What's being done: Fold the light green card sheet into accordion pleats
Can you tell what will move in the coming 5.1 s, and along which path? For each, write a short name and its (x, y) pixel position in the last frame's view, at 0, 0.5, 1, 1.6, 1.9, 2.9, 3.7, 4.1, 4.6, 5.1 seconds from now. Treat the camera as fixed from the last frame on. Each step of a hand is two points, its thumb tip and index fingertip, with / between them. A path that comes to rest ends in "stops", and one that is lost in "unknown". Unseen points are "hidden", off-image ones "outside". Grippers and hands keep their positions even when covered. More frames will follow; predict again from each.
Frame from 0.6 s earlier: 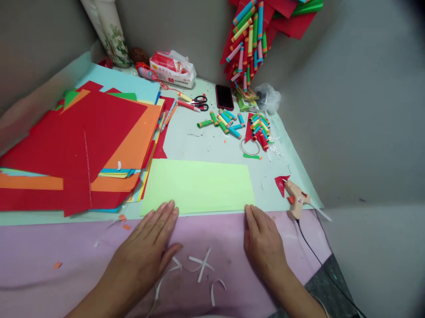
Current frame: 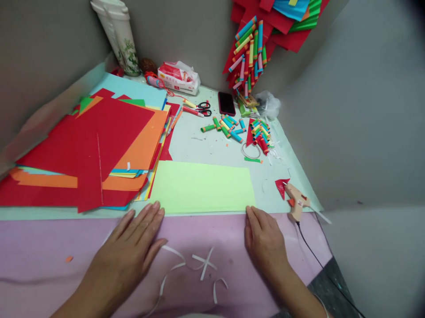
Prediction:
light green card sheet: (203, 187) (201, 190) (203, 190) (204, 188) (222, 213) (206, 203) stops
left hand: (165, 241)/(167, 213) (170, 223)/(186, 210) (173, 217)/(191, 210) (173, 203)/(187, 201) (171, 204)/(184, 197) (182, 174)/(187, 176) (176, 179)/(188, 176) (174, 181)/(188, 176) (173, 182)/(188, 177) (172, 185)/(188, 177)
right hand: (250, 221)/(247, 208) (240, 218)/(238, 209) (231, 217)/(228, 208) (244, 208)/(236, 205) (266, 208)/(259, 214) (238, 180)/(231, 183) (242, 186)/(234, 182) stops

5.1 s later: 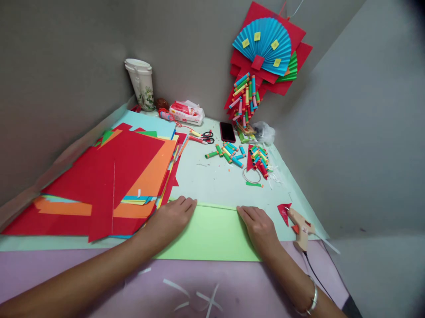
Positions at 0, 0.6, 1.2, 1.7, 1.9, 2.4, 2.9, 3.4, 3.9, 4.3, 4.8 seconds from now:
left hand: (179, 210)/(195, 201) (179, 213)/(195, 202) (182, 212)/(203, 202) (190, 212)/(212, 202) (190, 212)/(210, 202) (187, 213)/(205, 201) (181, 213)/(195, 201) (179, 217)/(189, 202) (174, 218)/(190, 201) (173, 216)/(189, 200) (192, 217)/(211, 203)
right hand: (247, 215)/(237, 207) (249, 217)/(237, 208) (248, 220)/(231, 206) (238, 218)/(217, 203) (240, 220)/(220, 203) (246, 222)/(237, 206) (256, 225)/(249, 210) (259, 225)/(252, 212) (260, 224)/(252, 211) (261, 226)/(251, 210) (253, 223)/(234, 204)

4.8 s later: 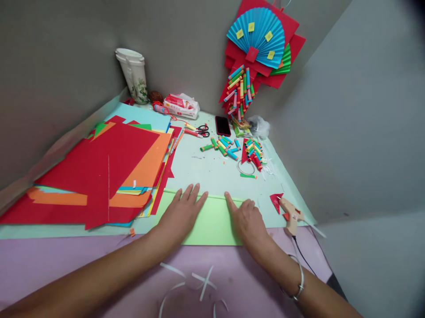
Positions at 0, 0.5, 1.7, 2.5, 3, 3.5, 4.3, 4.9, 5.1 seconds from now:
left hand: (187, 207)/(206, 194) (195, 209)/(210, 195) (169, 211)/(185, 195) (208, 212)/(209, 195) (212, 214)/(212, 196) (200, 216)/(196, 193) (188, 215)/(184, 194) (184, 216)/(179, 193) (185, 215)/(178, 192)
right hand: (246, 212)/(228, 195) (223, 212)/(213, 196) (255, 214)/(246, 201) (252, 215)/(245, 201) (220, 211)/(212, 200) (250, 214)/(241, 200) stops

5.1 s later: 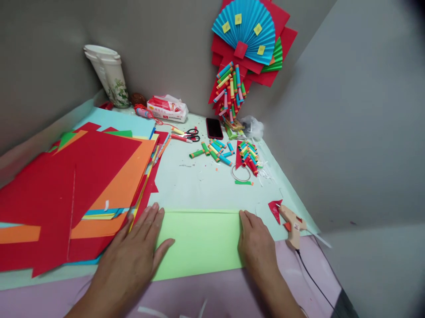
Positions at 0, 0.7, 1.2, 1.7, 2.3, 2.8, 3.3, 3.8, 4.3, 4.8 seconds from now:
light green card sheet: (197, 242) (194, 242) (197, 243) (197, 244) (195, 190) (196, 218) stops
left hand: (171, 241)/(163, 211) (167, 227)/(164, 213) (177, 211)/(176, 211) (177, 214)/(179, 213) (150, 230)/(168, 226) (173, 247)/(178, 247) (179, 248)/(182, 250) (180, 248)/(180, 255) (180, 245)/(176, 251) (177, 243)/(175, 250)
right hand: (250, 228)/(240, 213) (236, 210)/(239, 213) (231, 216)/(231, 213) (232, 216)/(229, 213) (263, 216)/(255, 217) (238, 239)/(231, 243) (232, 244)/(227, 243) (232, 244)/(227, 247) (232, 241)/(230, 247) (231, 238)/(236, 246)

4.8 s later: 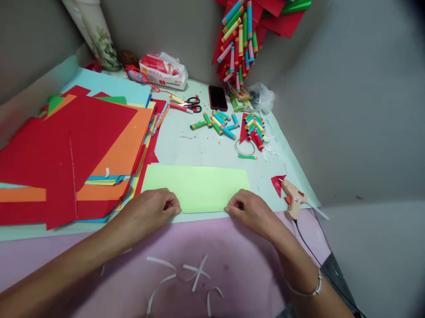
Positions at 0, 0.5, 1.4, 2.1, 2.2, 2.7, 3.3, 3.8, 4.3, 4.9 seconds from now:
left hand: (177, 209)/(175, 215) (175, 209)/(173, 213) (176, 208)/(173, 213) (177, 207)/(172, 212) (178, 208)/(173, 213) (162, 211)/(159, 217) (157, 211)/(155, 218) (150, 214)/(150, 218) (143, 213)/(145, 220) (143, 215)/(146, 222)
right hand: (230, 207)/(234, 213) (229, 208)/(241, 212) (242, 208)/(242, 212) (244, 206)/(246, 207) (244, 206)/(246, 208) (244, 207)/(247, 209) stops

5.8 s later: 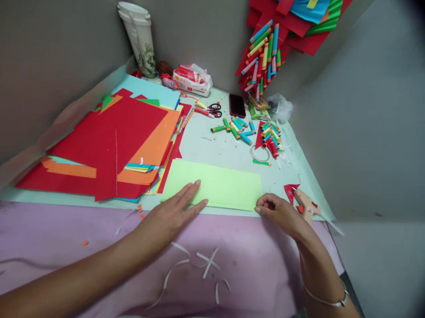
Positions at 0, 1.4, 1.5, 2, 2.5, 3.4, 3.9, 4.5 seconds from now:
left hand: (174, 211)/(206, 202) (201, 223)/(214, 206) (201, 224)/(214, 206) (197, 224)/(212, 206) (191, 225)/(209, 206) (169, 222)/(173, 201) (205, 235)/(207, 209) (195, 226)/(196, 204)
right hand: (258, 210)/(259, 209) (231, 222)/(222, 205) (225, 221)/(217, 204) (243, 223)/(234, 206) (255, 225)/(244, 206) (259, 224)/(254, 206) (260, 226)/(253, 206) (264, 225)/(262, 208)

